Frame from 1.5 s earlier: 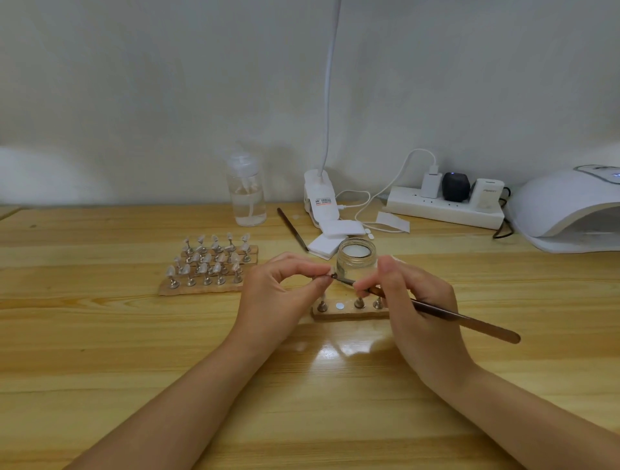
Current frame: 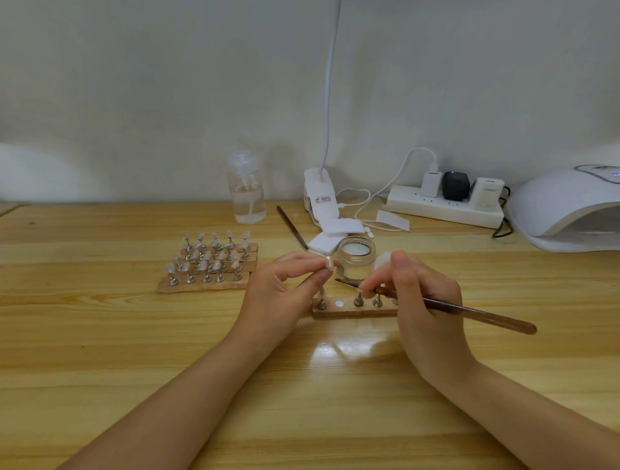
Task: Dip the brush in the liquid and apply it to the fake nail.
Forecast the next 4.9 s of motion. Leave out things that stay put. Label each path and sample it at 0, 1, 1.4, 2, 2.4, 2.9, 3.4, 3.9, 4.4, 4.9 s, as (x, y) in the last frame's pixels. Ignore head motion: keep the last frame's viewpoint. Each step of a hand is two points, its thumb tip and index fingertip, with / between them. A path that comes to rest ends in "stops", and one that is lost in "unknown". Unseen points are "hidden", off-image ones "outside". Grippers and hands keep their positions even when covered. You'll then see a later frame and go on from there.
brown-handled nail brush: (437, 305) (427, 296) (429, 298) (436, 298) (425, 295) (461, 289) (461, 280) stops
fake nail on metal peg: (329, 264) (333, 266) (332, 267) (333, 269) (331, 272) (328, 268) (344, 286) (348, 292) (349, 293) (339, 297)
left hand: (333, 272)/(337, 250) (334, 274)/(340, 258) (332, 275)/(343, 264) (333, 278)/(342, 266) (332, 277)/(342, 270) (337, 274)/(341, 264) (349, 291)/(350, 292) (356, 298)/(349, 275) (357, 299)/(348, 275) (361, 311)/(352, 270)
right hand: (396, 252)/(360, 285) (390, 244)/(358, 266) (391, 245)/(359, 272) (397, 247)/(361, 279) (386, 243)/(354, 270) (426, 237)/(388, 268) (433, 232)/(394, 261) stops

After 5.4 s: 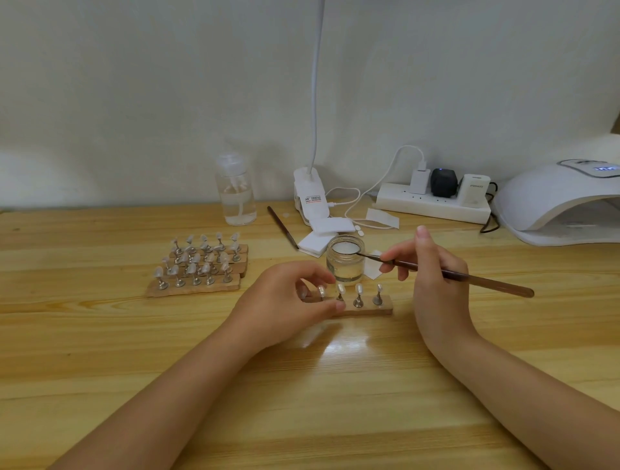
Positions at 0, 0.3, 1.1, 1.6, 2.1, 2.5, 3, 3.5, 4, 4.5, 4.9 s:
brown-handled nail brush: (446, 273) (444, 274) (442, 272) (440, 239) (370, 212) (409, 206) (428, 202) (437, 210) (422, 268) (417, 281) (412, 279)
fake nail on metal peg: (340, 295) (342, 296) (331, 277) (329, 265) stops
left hand: (351, 304)/(345, 282) (353, 301)/(348, 295) (339, 278)/(340, 280) (333, 275)/(335, 259) (332, 275)/(337, 263) (331, 274)/(338, 263) (331, 273)/(336, 261) (331, 273)/(336, 261) (329, 272)/(335, 259) (323, 271)/(333, 262) (324, 272)/(333, 264)
right hand: (420, 229)/(382, 260) (419, 230)/(381, 260) (397, 229)/(378, 250) (393, 208)/(406, 239) (325, 219)/(356, 233) (368, 192)/(392, 220) (391, 182)/(410, 210) (400, 185)/(410, 216) (358, 228)/(354, 245) (368, 237)/(350, 267) (367, 235)/(345, 263)

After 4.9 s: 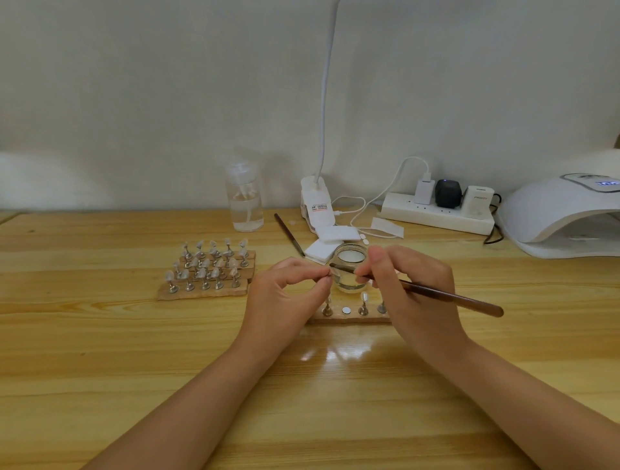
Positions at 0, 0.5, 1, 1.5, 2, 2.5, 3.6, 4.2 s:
brown-handled nail brush: (417, 288) (418, 284) (424, 279) (425, 279) (428, 282) (420, 289) (414, 297) (422, 299)
left hand: (331, 279)/(340, 272) (330, 281)/(341, 272) (331, 279)/(340, 272) (330, 277)/(340, 268) (331, 276)/(337, 267) (329, 273)/(329, 265) stops
right hand: (374, 245)/(352, 271) (380, 243)/(355, 274) (378, 237)/(357, 275) (384, 235)/(361, 273) (390, 236)/(362, 278) (392, 244)/(359, 270) (378, 252)/(350, 283) (389, 249)/(357, 284)

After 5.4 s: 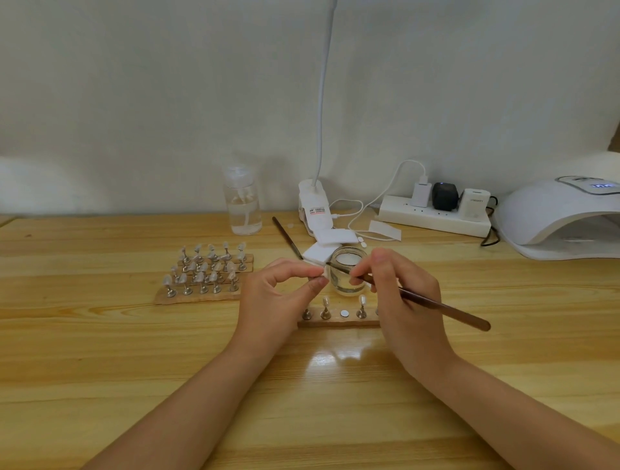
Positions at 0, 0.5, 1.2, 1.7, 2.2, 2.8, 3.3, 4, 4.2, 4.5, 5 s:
brown-handled nail brush: (409, 295) (408, 295) (416, 300) (407, 292) (406, 289) (418, 292) (418, 293) (410, 291) (420, 289) (414, 287) (419, 287)
left hand: (327, 279)/(328, 272) (328, 280)/(328, 272) (326, 278)/(326, 272) (329, 276)/(334, 259) (327, 276)/(332, 259) (328, 278)/(331, 263) (330, 278)/(330, 267) (327, 277)/(331, 261) (326, 277)/(331, 260) (327, 278)/(332, 268) (327, 276)/(334, 270)
right hand: (379, 250)/(349, 280) (376, 251)/(347, 279) (381, 257)/(350, 289) (374, 247)/(345, 272) (366, 241)/(346, 272) (383, 244)/(352, 281) (389, 242)/(355, 287) (374, 242)/(349, 280) (389, 244)/(355, 278) (379, 238)/(351, 279) (387, 245)/(355, 282)

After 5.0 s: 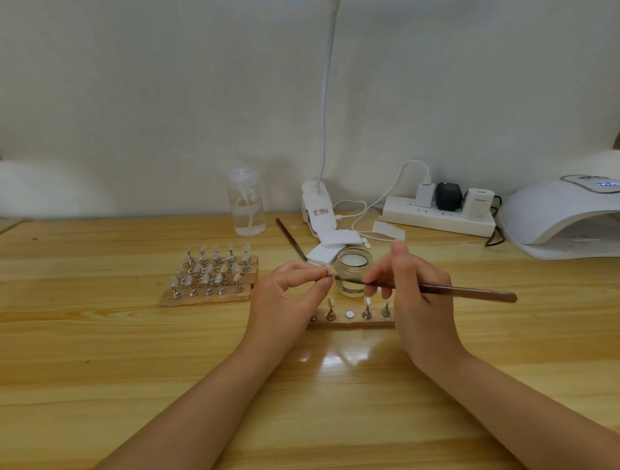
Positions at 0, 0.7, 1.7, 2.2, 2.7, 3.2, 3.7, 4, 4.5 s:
brown-handled nail brush: (425, 288) (412, 288) (418, 284) (425, 282) (434, 277) (437, 278) (434, 284) (429, 286) (422, 287)
right hand: (392, 246)/(361, 283) (376, 244)/(351, 278) (385, 243)/(356, 277) (392, 238)/(361, 276) (405, 230)/(372, 274) (406, 230)/(372, 274) (403, 235)/(368, 278) (400, 242)/(361, 283) (392, 241)/(355, 280)

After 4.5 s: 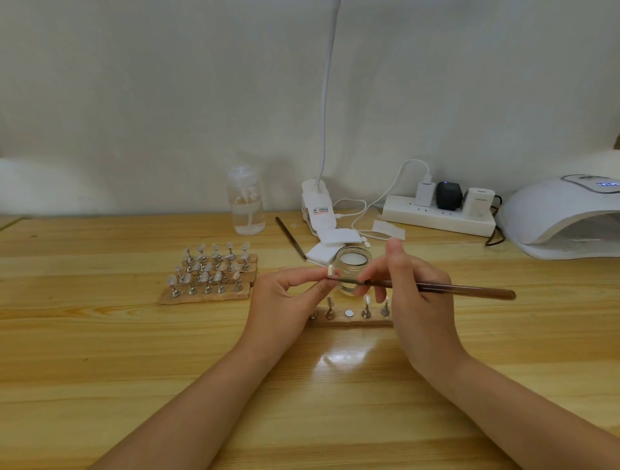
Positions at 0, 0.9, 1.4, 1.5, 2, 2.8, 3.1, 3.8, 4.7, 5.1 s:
brown-handled nail brush: (421, 286) (393, 292) (404, 293) (405, 295) (395, 302) (407, 297) (398, 305) (409, 218) (416, 215) (426, 210)
fake nail on metal peg: (330, 272) (345, 285) (355, 283) (357, 287) (350, 304) stops
fake nail on metal peg: (366, 307) (366, 307) (366, 307) (366, 307) (366, 307) (367, 294) (352, 296) (330, 271) (333, 276) (335, 276)
left hand: (341, 279)/(340, 269) (351, 294)/(357, 279) (367, 308)/(358, 276) (365, 319)/(352, 274) (355, 321)/(344, 278) (352, 319)/(335, 265) (367, 304)/(364, 285) (332, 280)/(338, 272) stops
right hand: (391, 239)/(354, 278) (337, 295)/(345, 267) (349, 291)/(359, 271) (351, 296)/(359, 276) (345, 306)/(353, 290) (359, 294)/(367, 280) (345, 296)/(353, 279) (365, 209)/(365, 231) (383, 208)/(397, 224) (398, 200)/(409, 217)

